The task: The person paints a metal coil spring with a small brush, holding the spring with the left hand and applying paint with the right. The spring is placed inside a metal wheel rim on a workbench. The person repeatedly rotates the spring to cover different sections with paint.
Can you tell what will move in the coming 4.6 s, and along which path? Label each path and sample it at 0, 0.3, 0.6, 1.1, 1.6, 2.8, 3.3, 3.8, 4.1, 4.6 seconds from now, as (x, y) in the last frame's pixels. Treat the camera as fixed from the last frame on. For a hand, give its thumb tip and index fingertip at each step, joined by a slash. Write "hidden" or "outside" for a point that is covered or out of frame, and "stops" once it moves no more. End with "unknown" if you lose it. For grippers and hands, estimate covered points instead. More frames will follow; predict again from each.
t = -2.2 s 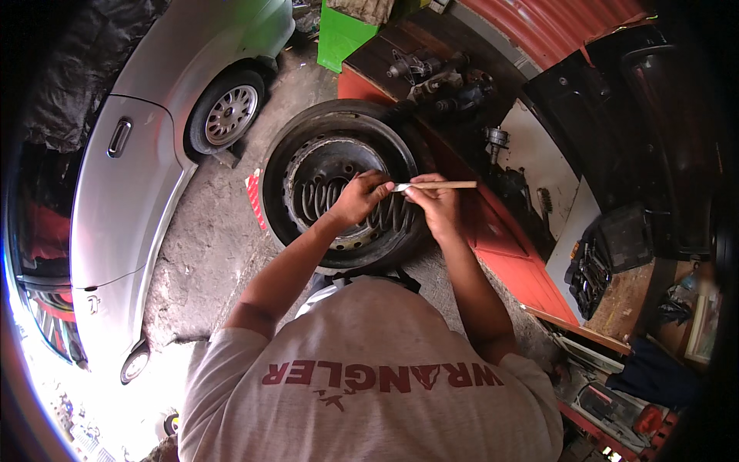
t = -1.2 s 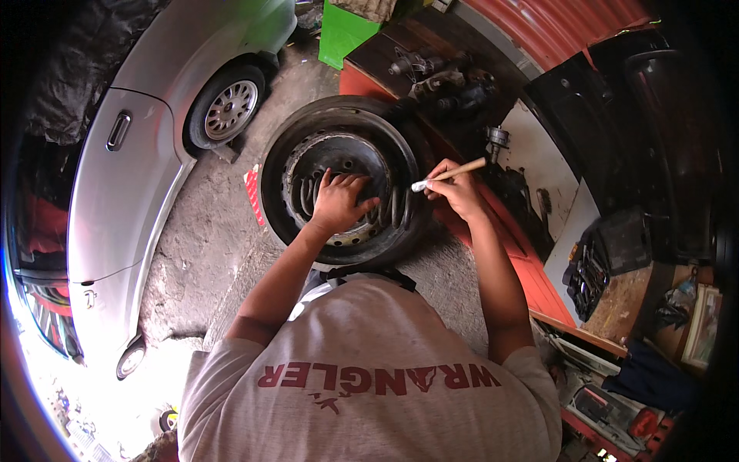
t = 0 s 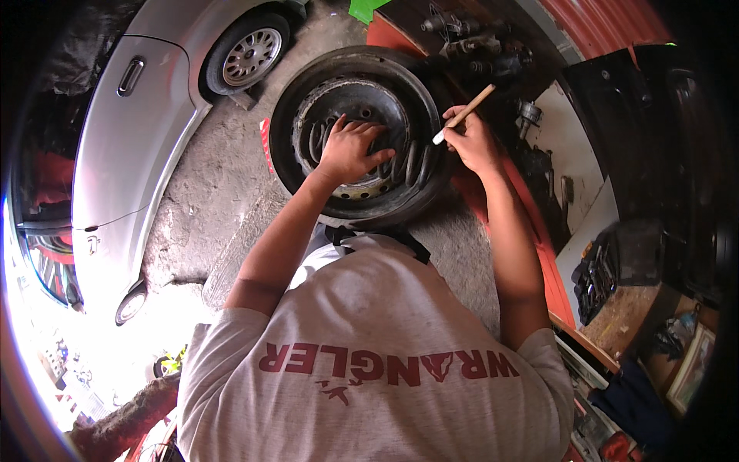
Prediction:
small wooden-handled paintbrush: (463, 114) (457, 118) (450, 112) (450, 105) (448, 107) (454, 100) (452, 111) (461, 118) (457, 116) (443, 123)
right hand: (441, 131)/(443, 117) (438, 133)/(437, 117) (436, 131)/(432, 114) (434, 125)/(430, 113) (435, 124)/(428, 116) (438, 119)/(435, 115) (434, 130)/(431, 124) (442, 131)/(443, 126) (441, 130)/(442, 123) (426, 140)/(425, 136)

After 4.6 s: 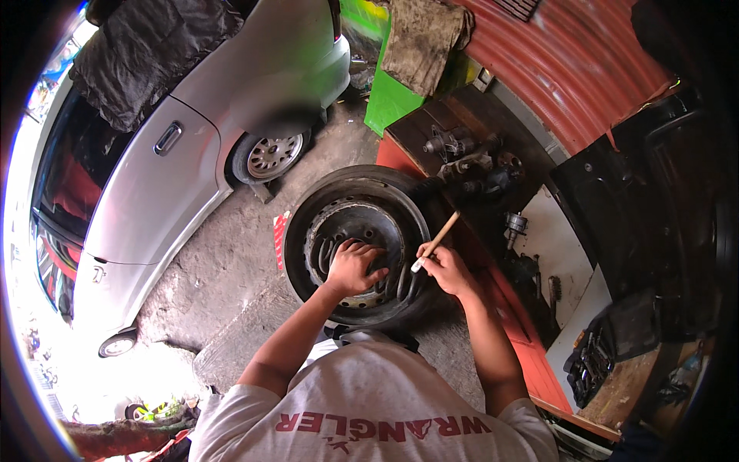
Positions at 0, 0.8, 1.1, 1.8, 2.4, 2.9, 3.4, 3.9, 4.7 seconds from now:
dark metal coil spring: (368, 269) (369, 268) (370, 269) (369, 253) (367, 262) stops
small wooden-handled paintbrush: (434, 244) (452, 243) (465, 268) (455, 264) (455, 275) (456, 278) (448, 256) (438, 258) (437, 251)
left hand: (386, 273)/(382, 251) (386, 269)/(381, 250) (336, 236)/(325, 221) (320, 227)/(319, 216) (318, 236)/(305, 223) (378, 266)/(370, 233) (385, 264)/(376, 238) stops
right hand: (419, 260)/(418, 256) (435, 252)/(433, 251) (451, 263)/(448, 263) (439, 257)/(440, 261) (441, 271)/(442, 267) (439, 274)/(440, 270) (426, 260)/(424, 255) (420, 273)/(418, 269) (420, 263)/(418, 258)

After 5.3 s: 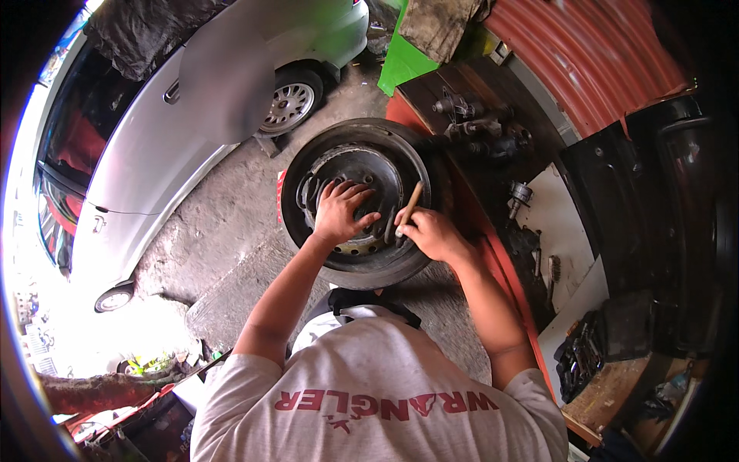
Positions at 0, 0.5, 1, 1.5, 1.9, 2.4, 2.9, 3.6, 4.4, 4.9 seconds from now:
small wooden-handled paintbrush: (408, 211) (427, 198) (419, 228) (443, 210) (450, 204) (433, 205) (429, 210) (431, 205) (435, 204) (448, 222)
right hand: (400, 226)/(400, 222) (413, 208)/(416, 203) (405, 233)/(406, 228) (425, 210)/(426, 206) (425, 209)/(427, 204) (415, 217)/(414, 212) (412, 225)/(409, 222) (414, 216)/(414, 212) (419, 213)/(418, 210) (422, 233)/(420, 228)

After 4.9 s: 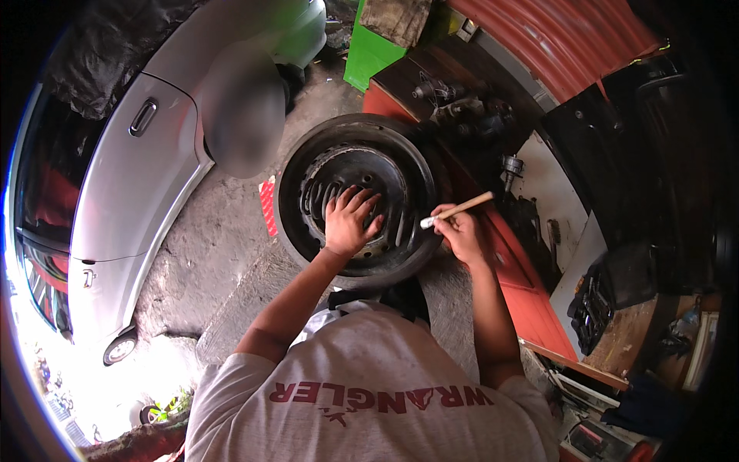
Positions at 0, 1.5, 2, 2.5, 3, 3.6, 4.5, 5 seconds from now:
small wooden-handled paintbrush: (456, 209) (458, 222) (459, 220) (449, 226) (441, 231) (441, 228) (462, 239) (462, 221)
left hand: (380, 217)/(378, 196) (380, 209)/(378, 191) (380, 211)/(378, 191) (375, 222)/(370, 195) (321, 188)/(307, 175) (293, 201)/(295, 185) (392, 219)/(375, 203) (383, 204)/(376, 197)
right hand: (433, 224)/(430, 219) (437, 224)/(433, 219) (439, 219)/(437, 212) (435, 213)/(436, 211) (418, 217)/(426, 215) (417, 220)/(426, 207) (444, 229)/(442, 215) (437, 222)/(438, 215)

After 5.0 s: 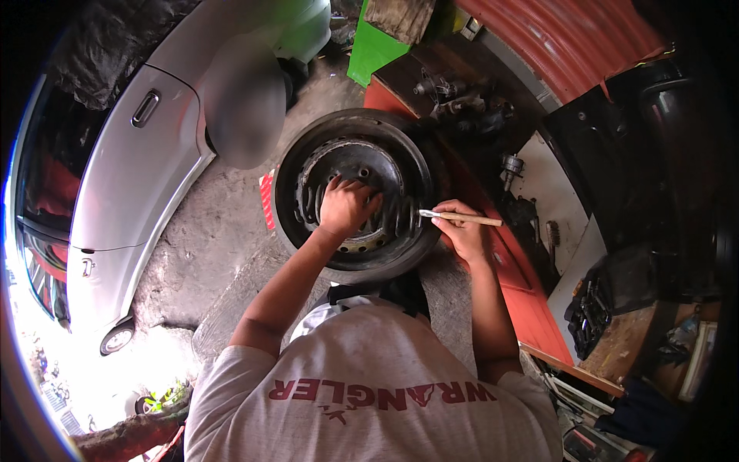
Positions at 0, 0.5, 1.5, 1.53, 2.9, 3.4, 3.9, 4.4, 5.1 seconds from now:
small wooden-handled paintbrush: (458, 217) (450, 225) (442, 248) (442, 247) (444, 194) (442, 214) (450, 211) (444, 221) (443, 202)
left hand: (379, 198)/(372, 191) (376, 199)/(369, 193) (378, 190)/(370, 186) (378, 190)/(370, 186) (367, 211)/(363, 196) (370, 205)/(363, 192) stops
right hand: (433, 218)/(434, 211) (429, 224)/(429, 218) (423, 244)/(421, 240) (423, 243)/(422, 238) (425, 206)/(427, 201) (426, 221)/(428, 216) (431, 212)/(433, 208) (426, 230)/(429, 224) (425, 211)/(427, 208)

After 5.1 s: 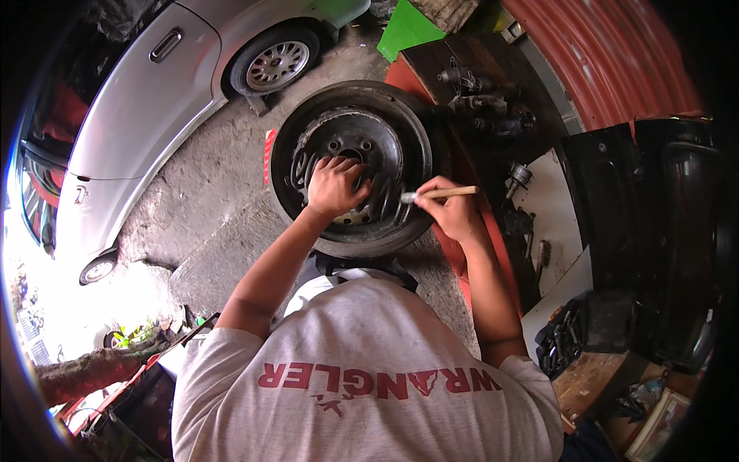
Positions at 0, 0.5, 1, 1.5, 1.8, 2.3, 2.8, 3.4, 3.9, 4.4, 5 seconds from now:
small wooden-handled paintbrush: (439, 193) (439, 187) (443, 178) (437, 182) (432, 176) (422, 191) (429, 180) (442, 182) (425, 167) (421, 164) (449, 190)
right hand: (419, 197)/(422, 195) (419, 193)/(420, 189) (421, 188)/(423, 185) (418, 187)/(420, 184) (413, 184)/(417, 181) (406, 195)/(411, 191) (409, 188)/(412, 185) (421, 190)/(424, 187) (408, 183)/(418, 182) (405, 176)/(415, 176) (433, 193)/(434, 191)

